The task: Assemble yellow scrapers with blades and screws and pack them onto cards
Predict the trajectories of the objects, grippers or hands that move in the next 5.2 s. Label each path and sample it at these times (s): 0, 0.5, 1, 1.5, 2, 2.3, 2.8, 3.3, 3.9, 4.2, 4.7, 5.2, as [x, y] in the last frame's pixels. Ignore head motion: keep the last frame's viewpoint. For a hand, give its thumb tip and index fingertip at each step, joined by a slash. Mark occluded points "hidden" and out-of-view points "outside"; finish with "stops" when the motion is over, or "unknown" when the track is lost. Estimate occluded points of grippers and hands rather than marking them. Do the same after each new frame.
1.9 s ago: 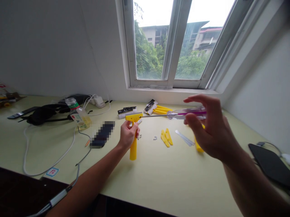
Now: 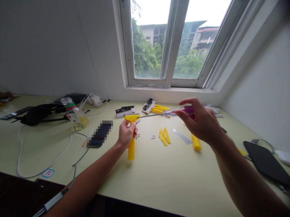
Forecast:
yellow scraper with blade: [132, 137] [132, 137] [132, 138] [132, 138] [132, 138] [133, 139] [135, 139] [138, 135] [140, 137] [141, 138] [142, 130] [129, 132]
purple-handled screwdriver: [169, 113] [167, 114] [167, 113] [192, 107] [176, 117] stops
small metal nut: hidden hidden hidden hidden hidden hidden [154, 135] [155, 122] [151, 123] hidden hidden hidden
left hand: [139, 122]/[135, 122] [138, 123]/[134, 122] [139, 123]/[134, 122] [138, 122]/[134, 121] [138, 123]/[135, 122] [139, 123]/[135, 123] [137, 123]/[139, 121] [143, 125]/[135, 121] [147, 128]/[143, 123] [149, 130]/[144, 123] [147, 131]/[151, 125] [137, 120]/[137, 116]
right hand: [176, 114]/[177, 100] [174, 115]/[177, 100] [174, 112]/[178, 100] [190, 106]/[190, 105] [170, 123]/[167, 122] [154, 134]/[153, 136] [156, 135]/[156, 137] [157, 122]/[156, 121] [152, 125]/[152, 124] [152, 127]/[152, 120] [155, 121]/[152, 120] [141, 136]/[138, 135]

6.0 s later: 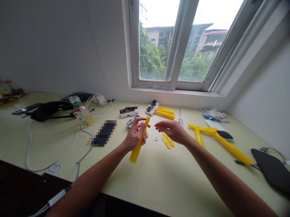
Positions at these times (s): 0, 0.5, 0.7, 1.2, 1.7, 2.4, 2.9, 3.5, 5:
yellow scraper with blade: [141, 139] [147, 145] [146, 146] [145, 145] [146, 146] [146, 147] [147, 144] stops
purple-handled screwdriver: [180, 119] [180, 119] [180, 119] [180, 119] [180, 119] [180, 119] [180, 119] [181, 120] [190, 121]
left hand: [147, 124]/[147, 121] [152, 130]/[152, 128] [152, 131]/[152, 129] [155, 134]/[153, 129] [154, 133]/[153, 130] [156, 135]/[155, 131] [157, 138]/[156, 134] [153, 132]/[151, 129] [154, 134]/[151, 131]
right hand: [158, 127]/[154, 127] [157, 128]/[156, 129] [156, 129]/[157, 130] [157, 127]/[157, 128] [157, 128]/[157, 129] [157, 128]/[158, 124] [157, 130]/[155, 129] [179, 123]/[182, 121] [225, 106]/[217, 111]

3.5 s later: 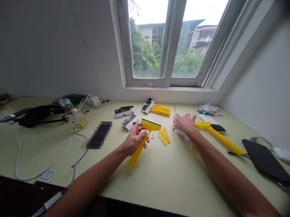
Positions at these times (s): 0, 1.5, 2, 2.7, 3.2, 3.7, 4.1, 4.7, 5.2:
yellow scraper with blade: [143, 142] [142, 143] [141, 143] [136, 139] stops
purple-handled screwdriver: [175, 116] [180, 117] [177, 117] [168, 114] stops
left hand: [148, 130]/[145, 127] [148, 131]/[146, 129] [148, 131]/[145, 129] [142, 125]/[139, 123] stops
right hand: [174, 119]/[177, 117] [212, 100]/[206, 105] [195, 102]/[198, 105] [179, 118]/[177, 99] [179, 116]/[180, 98] [177, 113]/[182, 97] [178, 110]/[182, 97] [180, 109]/[183, 96] [180, 109]/[182, 99]

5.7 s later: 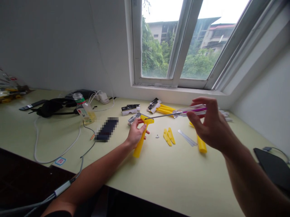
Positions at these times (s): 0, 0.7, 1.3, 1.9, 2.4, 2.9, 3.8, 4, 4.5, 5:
yellow scraper with blade: [142, 137] [141, 138] [141, 134] [140, 129] [145, 137] [126, 118] [125, 113] [135, 118] [147, 125] [149, 126]
purple-handled screwdriver: [179, 113] [177, 115] [180, 114] [214, 135] [183, 155] [184, 157] [186, 160] stops
black and white packaging card: [134, 119] [134, 119] [134, 119] [134, 119] [134, 119] [135, 119] [142, 126] [146, 128] [148, 132] [148, 134]
left hand: [148, 124]/[145, 122] [147, 124]/[145, 119] [147, 124]/[144, 116] [144, 122]/[142, 114] [149, 126]/[145, 124] [123, 111]/[120, 110] [120, 109]/[115, 109] [135, 115]/[132, 113] [146, 121]/[146, 118] [147, 124]/[147, 119]
right hand: [188, 115]/[191, 104] [186, 114]/[189, 106] [186, 114]/[186, 107] [229, 157]/[233, 150] [187, 167]/[185, 160] [133, 126]/[138, 114] [146, 134]/[153, 112] [144, 136]/[153, 112] [152, 131]/[155, 113] [152, 131]/[155, 123]

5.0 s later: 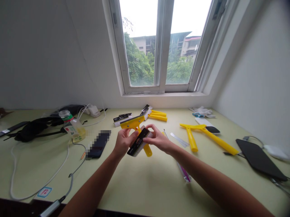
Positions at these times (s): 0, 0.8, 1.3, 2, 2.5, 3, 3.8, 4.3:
yellow scraper with blade: [140, 134] [152, 141] [153, 116] [157, 120] stops
black and white packaging card: [140, 142] [145, 129] [142, 111] [147, 116] [145, 115] stops
yellow scraper handle: [191, 137] [191, 137] [191, 137] [191, 137] [193, 135] [172, 130] [144, 138] [149, 144]
steel scraper blade: [179, 140] [179, 140] [179, 140] [179, 140] [179, 140] [178, 140] [178, 139] [178, 128]
left hand: [138, 132]/[138, 127] [129, 128]/[134, 118] [138, 110]/[136, 109] [148, 121]/[147, 120] unknown
right hand: [144, 139]/[146, 130] [151, 125]/[153, 115] [169, 110]/[171, 104] [185, 117]/[185, 118] [189, 131]/[188, 127] [175, 130]/[176, 126] [179, 141]/[182, 141] [175, 130]/[175, 128]

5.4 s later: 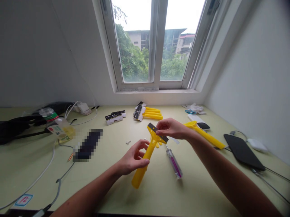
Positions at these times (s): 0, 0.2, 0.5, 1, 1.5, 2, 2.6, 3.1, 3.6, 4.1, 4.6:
yellow scraper handle: [147, 156] [147, 159] [139, 170] [135, 168] [133, 166] [133, 165] [132, 164] [133, 165] stops
steel scraper blade: [158, 132] [158, 135] [152, 144] [149, 143] [146, 141] [146, 140] [145, 140] [146, 141] [146, 142] hidden hidden
yellow plastic clamp plate: [158, 137] [158, 137] [158, 137] [158, 137] [158, 137] [160, 140] [160, 141] [156, 129] [149, 138] [147, 143] [147, 143]
left hand: [151, 162]/[151, 147] [152, 164]/[152, 146] [149, 150]/[151, 144] [147, 146]/[148, 144] [145, 144]/[145, 143] [144, 143]/[145, 143] [145, 143]/[145, 142] [144, 144]/[145, 142] [145, 144]/[146, 142] [144, 145]/[146, 142] [144, 142]/[146, 142]
right hand: [155, 134]/[158, 134] [155, 137]/[158, 136] [150, 145]/[152, 145] [149, 143]/[148, 144] [158, 138]/[154, 131] [158, 138]/[154, 135] [158, 143]/[160, 142] [158, 128]/[151, 129] [149, 137]/[146, 137] [147, 140]/[145, 140] [146, 142]/[145, 141]

